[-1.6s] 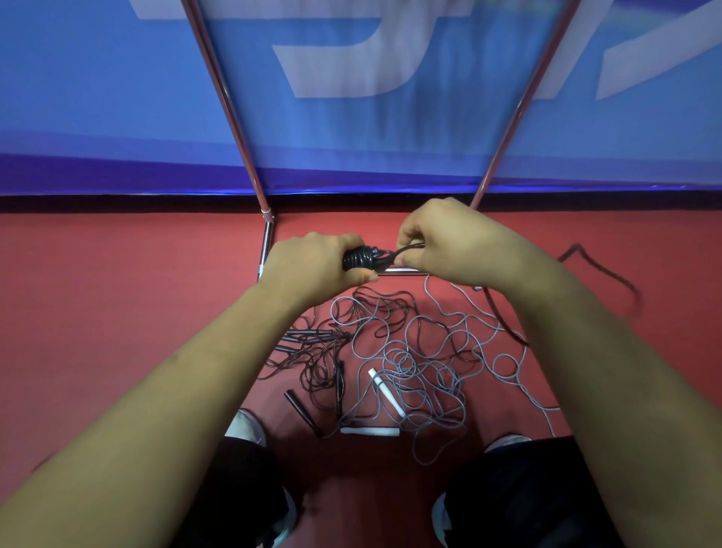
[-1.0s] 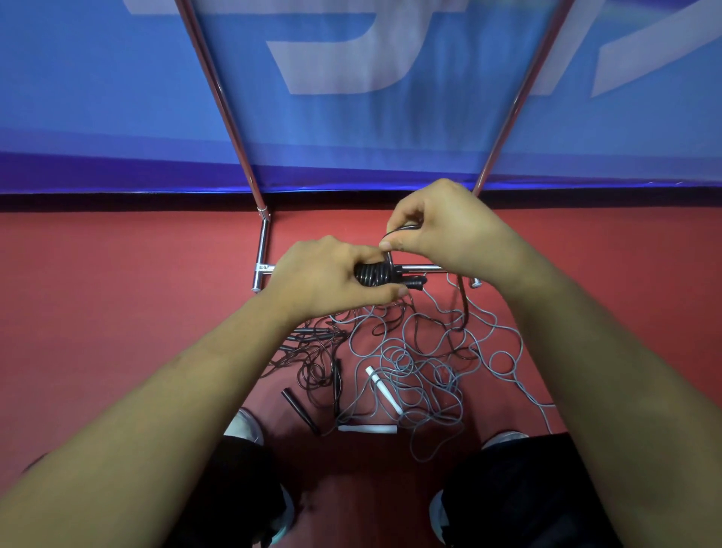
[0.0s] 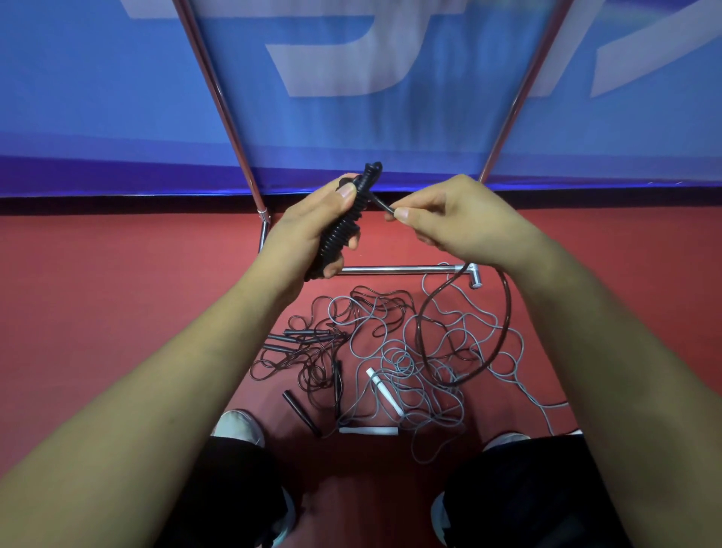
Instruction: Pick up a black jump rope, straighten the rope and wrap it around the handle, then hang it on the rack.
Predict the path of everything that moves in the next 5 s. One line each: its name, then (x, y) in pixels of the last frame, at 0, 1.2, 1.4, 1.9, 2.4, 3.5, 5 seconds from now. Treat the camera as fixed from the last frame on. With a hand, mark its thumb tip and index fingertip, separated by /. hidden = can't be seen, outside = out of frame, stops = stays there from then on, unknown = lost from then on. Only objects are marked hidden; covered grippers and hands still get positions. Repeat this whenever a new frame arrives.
black jump rope, coiled around its handles: (342, 226) (364, 263) (368, 248) (341, 228) (318, 213) (361, 251) (333, 236)
left hand: (356, 187)/(370, 187) (396, 272)/(350, 268) (394, 258)/(377, 272) (345, 181)/(375, 198) (324, 166)/(336, 181) (377, 264)/(379, 232) (347, 197)/(353, 210)
right hand: (399, 211)/(385, 216) (378, 251)/(382, 241) (381, 231)/(399, 228) (388, 215)/(363, 212) (389, 230)/(392, 230) (383, 257)/(395, 270) (388, 238)/(389, 247)

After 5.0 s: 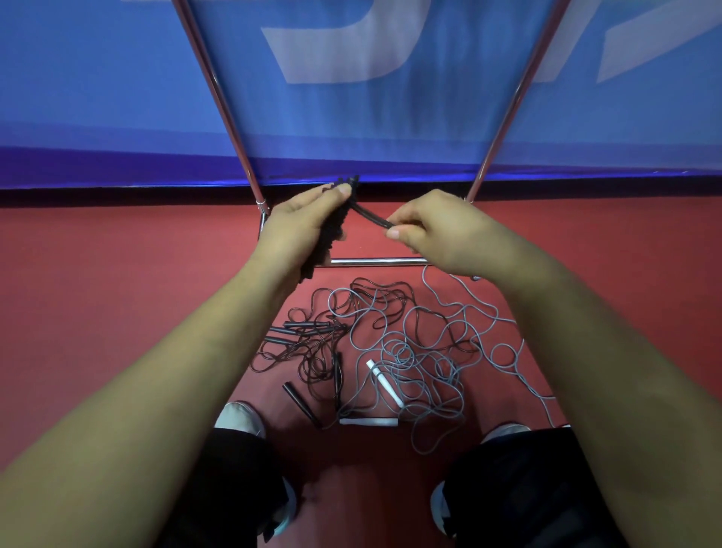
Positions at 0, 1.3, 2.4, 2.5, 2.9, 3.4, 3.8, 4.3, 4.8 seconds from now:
black jump rope, coiled around its handles: (332, 226) (363, 249) (358, 234) (361, 236) (364, 243) (345, 222) (354, 225) (359, 236) (369, 243)
left hand: (346, 186)/(352, 200) (381, 207)/(389, 242) (370, 185)/(390, 198) (373, 187)/(394, 198) (385, 198)/(393, 223) (347, 166)/(369, 190) (355, 170)/(383, 194) (377, 184)/(395, 198) (390, 194)/(405, 217)
right hand: (388, 228)/(388, 238) (394, 205)/(406, 207) (395, 182)/(396, 192) (399, 185)/(403, 197) (413, 206)/(415, 207) (400, 178)/(400, 152) (411, 156)/(405, 147) (401, 182)/(397, 182) (423, 198)/(421, 198)

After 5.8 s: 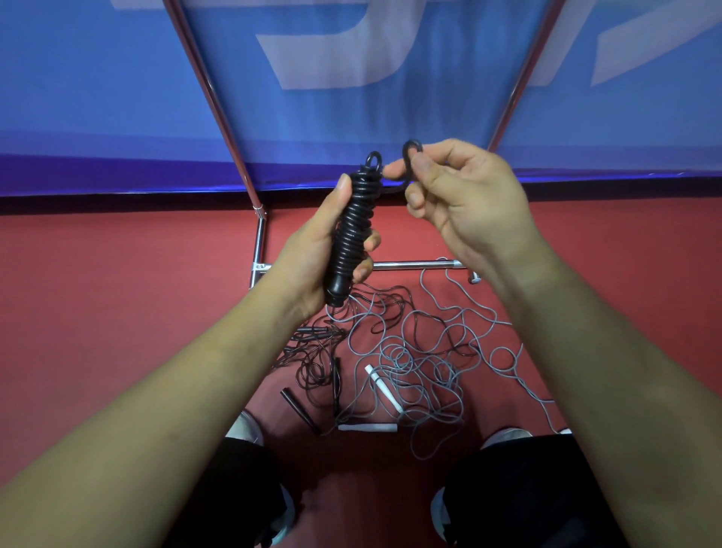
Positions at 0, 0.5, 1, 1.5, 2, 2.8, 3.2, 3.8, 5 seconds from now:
black jump rope, coiled around its handles: (353, 232) (364, 238) (372, 241) (363, 228) (358, 206) outside outside outside outside
left hand: (350, 178)/(384, 184) (373, 198)/(393, 200) (383, 211)/(402, 214) (373, 193)/(391, 196) (374, 203)/(372, 188) outside outside outside (374, 121)/(361, 129)
right hand: (410, 160)/(411, 165) (406, 193)/(411, 200) (407, 208)/(395, 197) (398, 184)/(404, 179) (393, 174)/(394, 187) outside unknown

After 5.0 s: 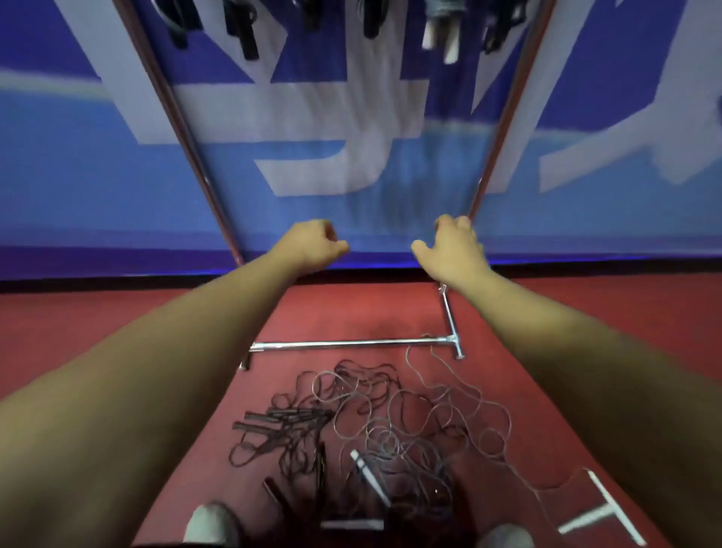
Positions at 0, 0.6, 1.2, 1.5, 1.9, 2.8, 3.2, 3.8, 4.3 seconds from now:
black jump rope with slim handles: (309, 414) (309, 414) (311, 425) (306, 384) (279, 334) (233, 316) (283, 352) (216, 309) (267, 322)
left hand: (344, 244)/(335, 248) (310, 403)/(300, 409) (304, 425)/(306, 417) (307, 387)/(303, 383) (294, 334)/(289, 339) (239, 304)/(241, 303) (309, 359)/(302, 367) (236, 318)/(242, 315) (289, 332)/(279, 344)
right hand: (416, 242)/(438, 233) (359, 398)/(371, 393) (329, 420)/(335, 412) (311, 400)/(315, 389) (329, 340)/(336, 340) (347, 370)/(352, 373) (318, 359)/(325, 363) (359, 363)/(365, 360) (344, 374)/(351, 376)

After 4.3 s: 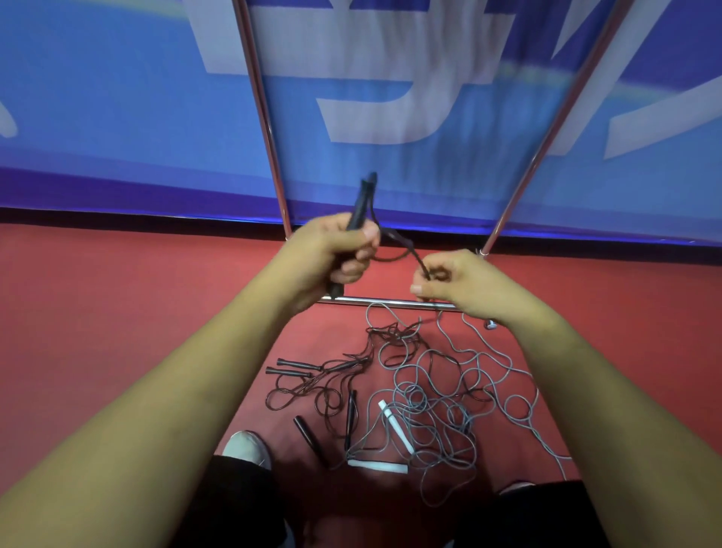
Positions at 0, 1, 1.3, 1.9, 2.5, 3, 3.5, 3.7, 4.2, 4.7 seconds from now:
black jump rope with slim handles: (355, 226) (310, 205) (324, 221) (310, 210) (363, 245) (323, 217) (338, 218) (314, 217) (365, 233) (342, 224)
left hand: (378, 236)/(372, 243) (333, 197)/(331, 206) (333, 232)/(341, 220) (336, 194)/(335, 212) (388, 257)/(378, 268) (338, 220)/(344, 204) (358, 220)/(354, 233) (326, 221)/(332, 219) (387, 243)/(378, 251) (354, 234)/(361, 225)
right hand: (413, 295)/(421, 297) (432, 317)/(433, 325) (419, 289)/(418, 287) (440, 327)/(445, 332) (401, 264)/(408, 267) (424, 261)/(424, 267) (426, 322)/(433, 323) (435, 282)/(439, 291) (410, 292)/(413, 296) (420, 291)/(425, 298)

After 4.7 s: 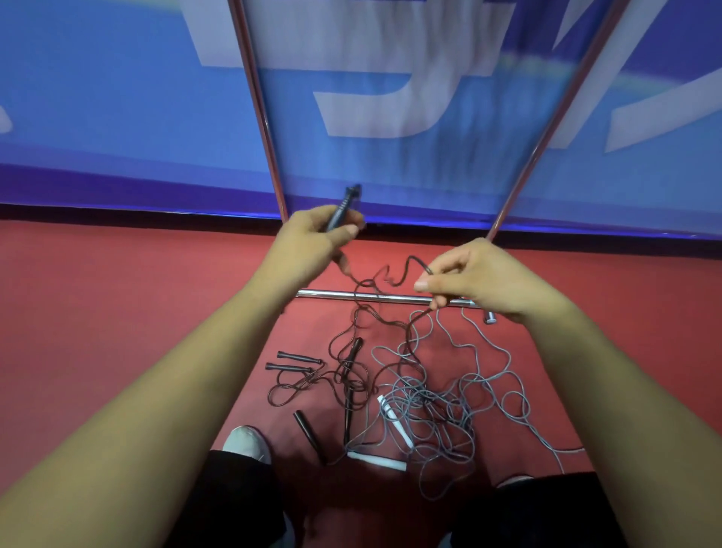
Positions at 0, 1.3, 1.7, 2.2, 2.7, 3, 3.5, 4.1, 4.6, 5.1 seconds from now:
black jump rope with slim handles: (337, 220) (377, 241) (305, 201) (362, 230) (304, 197) (349, 217) (318, 210) (374, 263) (315, 217) (384, 257)
left hand: (350, 231)/(358, 221) (397, 253)/(378, 262) (321, 200)/(323, 210) (380, 236)/(391, 228) (327, 174)/(333, 183) (363, 221)/(374, 211) (339, 191)/(337, 202) (401, 267)/(381, 287) (329, 219)/(323, 227) (398, 268)/(387, 274)
right hand: (416, 288)/(421, 295) (409, 279)/(414, 286) (443, 287)/(442, 290) (412, 275)/(420, 273) (431, 311)/(433, 321) (419, 243)/(412, 253) (452, 319)/(458, 324) (407, 292)/(417, 298) (448, 325)/(444, 326) (414, 292)/(417, 300)

